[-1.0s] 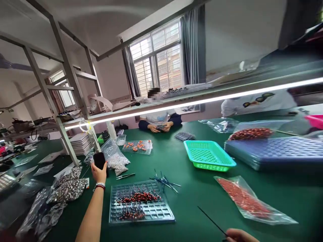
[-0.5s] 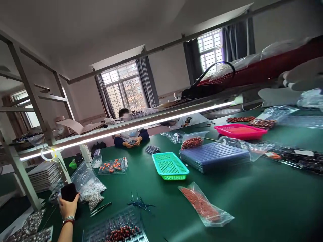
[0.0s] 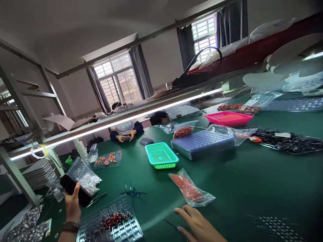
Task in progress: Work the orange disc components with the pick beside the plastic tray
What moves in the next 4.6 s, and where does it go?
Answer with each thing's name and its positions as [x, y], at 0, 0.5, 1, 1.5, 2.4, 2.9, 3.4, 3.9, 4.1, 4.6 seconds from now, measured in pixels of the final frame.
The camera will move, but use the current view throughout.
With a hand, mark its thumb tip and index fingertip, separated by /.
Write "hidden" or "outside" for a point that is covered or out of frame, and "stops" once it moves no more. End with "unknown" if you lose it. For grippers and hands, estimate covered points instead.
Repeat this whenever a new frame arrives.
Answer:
black smartphone: [76, 190] [160, 217] [163, 219] [165, 221] [163, 219] [163, 217] [162, 218] [163, 218] stops
left hand: [77, 183]/[75, 183] [146, 200]/[151, 199] [148, 207]/[149, 198] [150, 210]/[147, 199] [146, 207]/[148, 198] [146, 206]/[148, 198] [145, 207]/[148, 199] [147, 206]/[149, 198] [147, 207]/[149, 198] [151, 209]/[150, 199]
right hand: [172, 226]/[165, 212] [170, 213]/[160, 194] [172, 214]/[166, 199] [171, 217]/[170, 202] [175, 233]/[167, 199] outside/[166, 199] [175, 236]/[167, 199] [175, 230]/[168, 200] [176, 223]/[169, 201] [172, 223]/[170, 202]

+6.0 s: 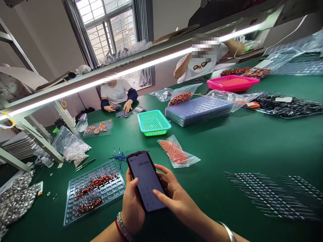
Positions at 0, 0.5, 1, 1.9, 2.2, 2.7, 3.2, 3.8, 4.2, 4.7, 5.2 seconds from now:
left hand: [136, 176]/[134, 165] [140, 185]/[133, 165] [142, 186]/[133, 166] [142, 187]/[133, 166] [141, 182]/[133, 165] [140, 184]/[133, 165] [140, 183]/[134, 165] [141, 185]/[134, 166] [142, 190]/[132, 165] [146, 191]/[133, 164] [137, 175]/[133, 164]

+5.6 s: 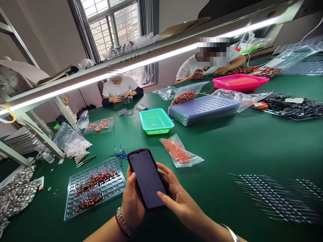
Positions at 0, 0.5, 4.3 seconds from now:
left hand: [134, 172]/[135, 161] [132, 170]/[136, 161] [133, 167]/[154, 166]
right hand: [156, 188]/[155, 164] [156, 190]/[155, 164] [165, 174]/[156, 168]

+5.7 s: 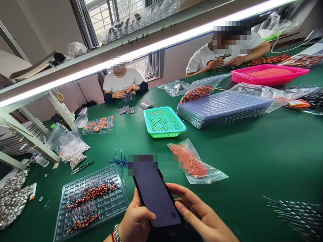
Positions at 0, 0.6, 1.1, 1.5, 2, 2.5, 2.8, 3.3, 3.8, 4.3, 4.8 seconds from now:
left hand: [155, 219]/[154, 186] [156, 224]/[154, 186] [157, 223]/[155, 186] [157, 225]/[155, 186] [158, 224]/[154, 186] [157, 225]/[154, 186] [156, 224]/[153, 184] [156, 226]/[154, 186] [157, 225]/[155, 186] [160, 225]/[156, 187] [163, 229]/[158, 188]
right hand: [175, 198]/[163, 187] [176, 199]/[165, 186] [177, 201]/[166, 187] [176, 202]/[165, 187] [176, 203]/[166, 188] [173, 209]/[165, 185] [170, 216]/[164, 185] [169, 216]/[164, 185] [171, 214]/[164, 186] [174, 208]/[166, 187] [174, 209]/[168, 186]

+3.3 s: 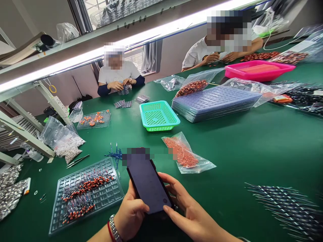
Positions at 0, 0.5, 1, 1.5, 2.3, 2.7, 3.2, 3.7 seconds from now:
black smartphone: [148, 183] [148, 183] [149, 184] [151, 187] [157, 190] [154, 187] [154, 188] [156, 190]
left hand: [149, 213]/[147, 177] [150, 212]/[148, 177] [153, 212]/[149, 177] [155, 215]/[151, 178] [163, 223]/[155, 181] [158, 217]/[153, 178] [159, 219]/[153, 179] [159, 209]/[155, 180]
right hand: [161, 203]/[157, 176] [163, 201]/[157, 176] [166, 196]/[159, 177] [165, 197]/[161, 175] [162, 194]/[168, 178] [172, 194]/[164, 176] [165, 196]/[165, 177] [168, 196]/[167, 180]

